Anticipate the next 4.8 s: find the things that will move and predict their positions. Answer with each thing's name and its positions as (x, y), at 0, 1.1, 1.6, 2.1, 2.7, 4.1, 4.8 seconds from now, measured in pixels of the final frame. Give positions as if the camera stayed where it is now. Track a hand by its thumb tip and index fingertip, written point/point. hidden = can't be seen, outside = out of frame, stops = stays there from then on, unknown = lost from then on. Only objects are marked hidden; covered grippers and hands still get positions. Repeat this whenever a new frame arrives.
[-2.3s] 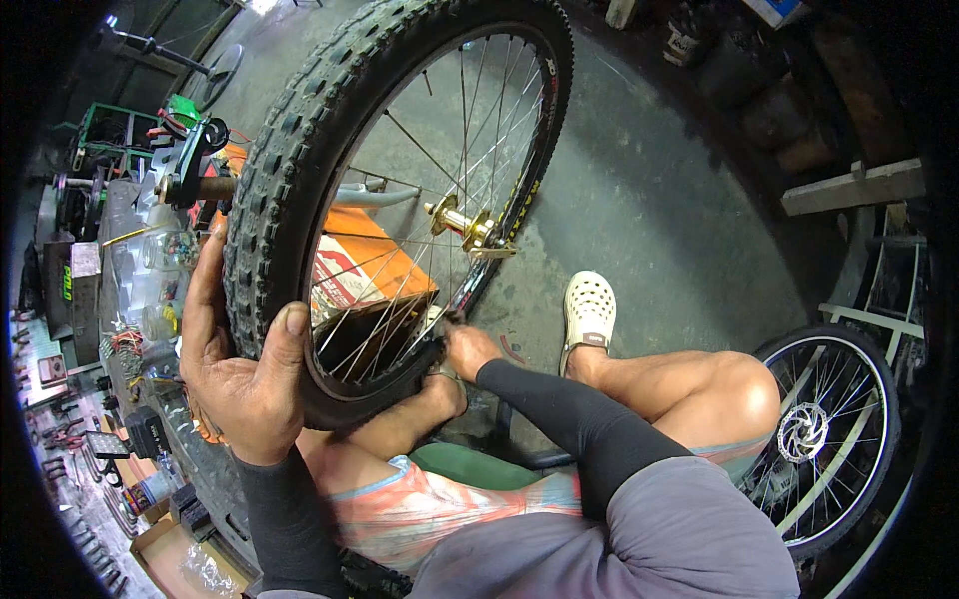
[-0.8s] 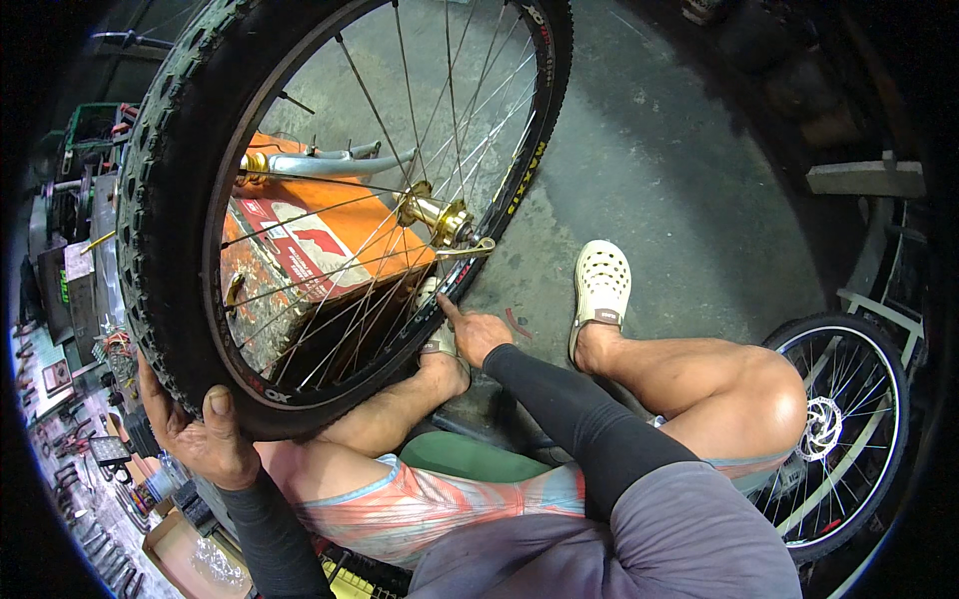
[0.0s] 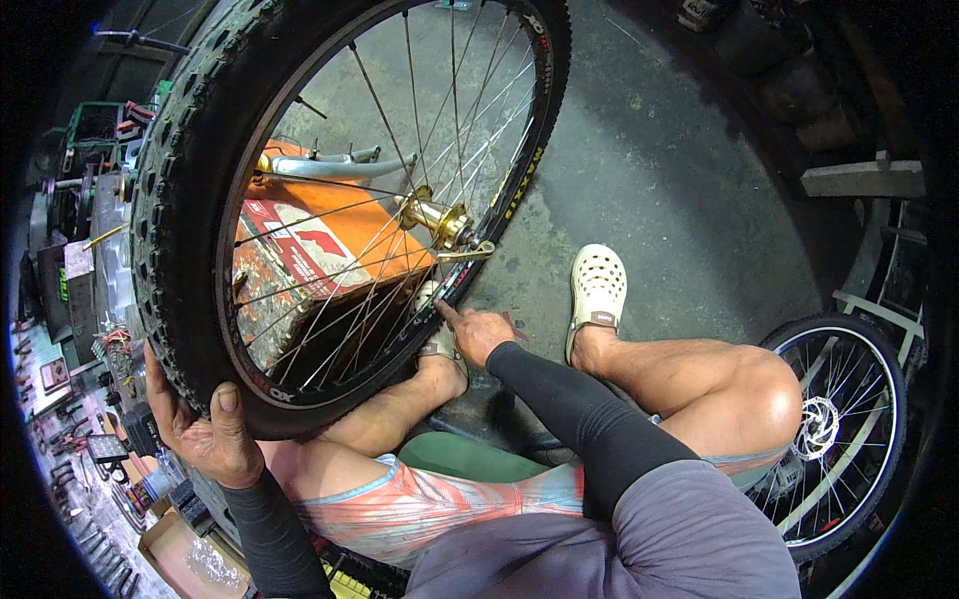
bicycle wheel with gold hub: (427, 214) (428, 214) (452, 198) (465, 223) (463, 167) (440, 158) (439, 162)
left hand: (224, 384)/(150, 339) (207, 397)/(143, 360) (229, 352)/(159, 296) (275, 166)/(212, 93) (233, 121)/(199, 78) (208, 123)/(178, 94) (210, 132)/(178, 104)
right hand: (464, 329)/(442, 300) (488, 230)/(496, 232) (460, 338)/(462, 333) (604, 249)/(615, 246) (512, 383)/(509, 368) (512, 420)/(503, 400) (510, 417)/(507, 398)

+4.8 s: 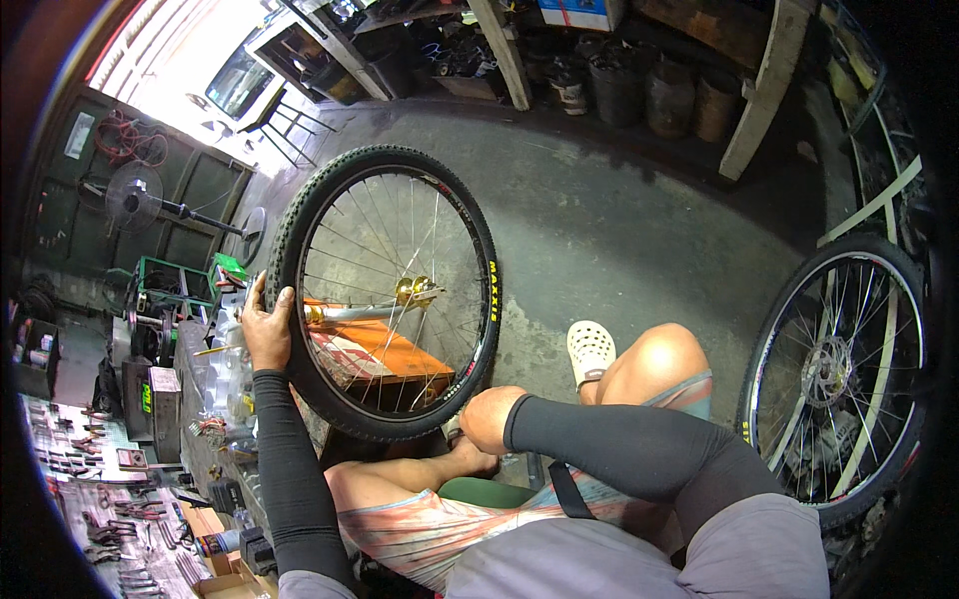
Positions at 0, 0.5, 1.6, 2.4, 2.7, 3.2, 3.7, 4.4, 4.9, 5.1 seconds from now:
bicycle wheel with gold hub: (411, 292) (410, 293) (416, 257) (455, 240) (467, 225) (518, 213) stops
dirty gray rag: hidden hidden (446, 341) (598, 218) (608, 207) (649, 213) stops
left hand: (289, 288)/(266, 273) (290, 291)/(265, 275) (369, 161)/(339, 144) (456, 417)/(449, 391) (455, 413)/(446, 381) (462, 409)/(453, 375) stops
right hand: (484, 438)/(486, 430) (485, 436)/(487, 428) (428, 379)/(431, 331) (581, 197)/(573, 146) (588, 187)/(589, 151) (630, 184)/(633, 184) stops

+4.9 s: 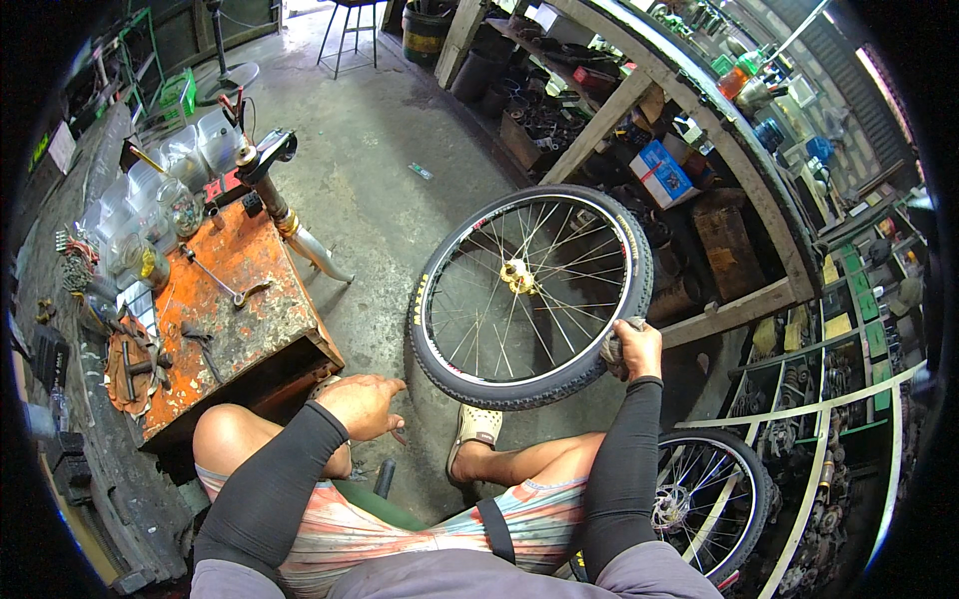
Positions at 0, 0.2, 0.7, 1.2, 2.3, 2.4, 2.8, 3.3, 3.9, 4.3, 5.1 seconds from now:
bicycle wheel with gold hub: (518, 279) (521, 279) (520, 278) (522, 284) (518, 276) (520, 275) (506, 256) (527, 257) (483, 246) (410, 246) (376, 291)
silver bicycle fork with stem: (298, 235) (298, 235) (298, 235) (298, 235) (298, 235) (298, 235) (298, 235) (302, 235) (217, 176) (50, 443) outside
dirty gray rag: (613, 349) (614, 349) (613, 348) (613, 342) (611, 336) (611, 333) (587, 307) (551, 283) (474, 254) (350, 256) (401, 288)
left hand: (401, 424)/(398, 385) (401, 422)/(401, 385) (400, 423)/(399, 386) (398, 421)/(398, 385) (399, 424)/(396, 386) (400, 423)/(399, 386) (400, 401)/(397, 367) (267, 161)/(240, 145) unknown
right hand: (616, 321)/(616, 326) (617, 321)/(618, 327) (618, 321)/(617, 326) (618, 313)/(617, 317) (613, 307)/(612, 308) (612, 307)/(613, 306) (579, 290)/(612, 268) (533, 290)/(593, 251) (471, 267)/(502, 208) (350, 276)/(379, 222) (405, 297)/(376, 248)

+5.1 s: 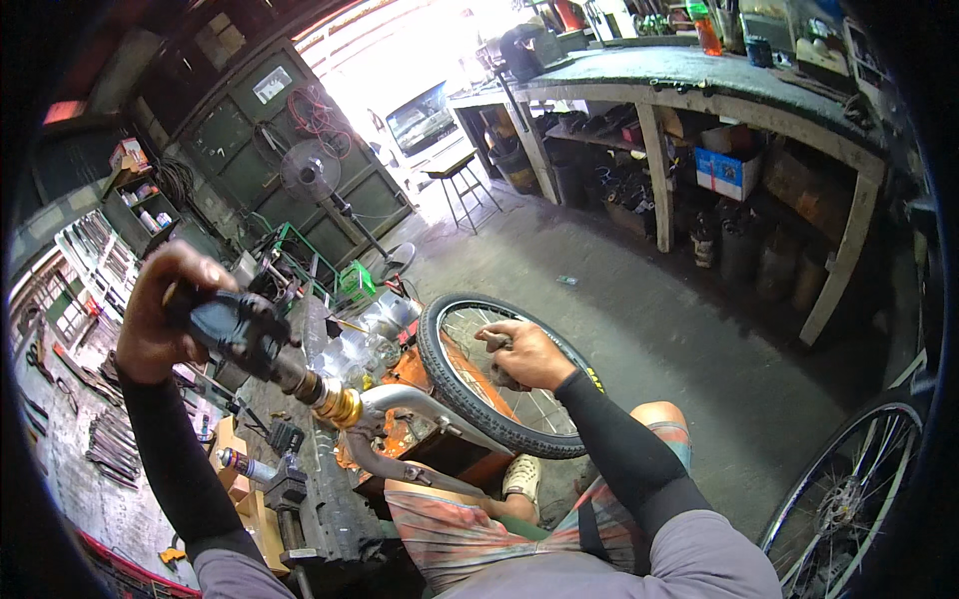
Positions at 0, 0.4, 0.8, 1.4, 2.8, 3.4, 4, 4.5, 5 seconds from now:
silver bicycle fork with stem: (369, 413) (508, 383) (593, 350) (603, 363) (599, 377) stops
dirty gray rag: (499, 353) (544, 375) (618, 385) (605, 391) (596, 406) stops
left hand: (190, 364)/(201, 269) (286, 236)/(387, 59) (538, 393)/(544, 338) (562, 402)/(565, 409) (560, 424)/(553, 424) stops
right hand: (500, 357)/(480, 336) (521, 415)/(497, 341) (591, 375)/(590, 361) (589, 363)/(592, 373) (579, 378)/(588, 380) stops

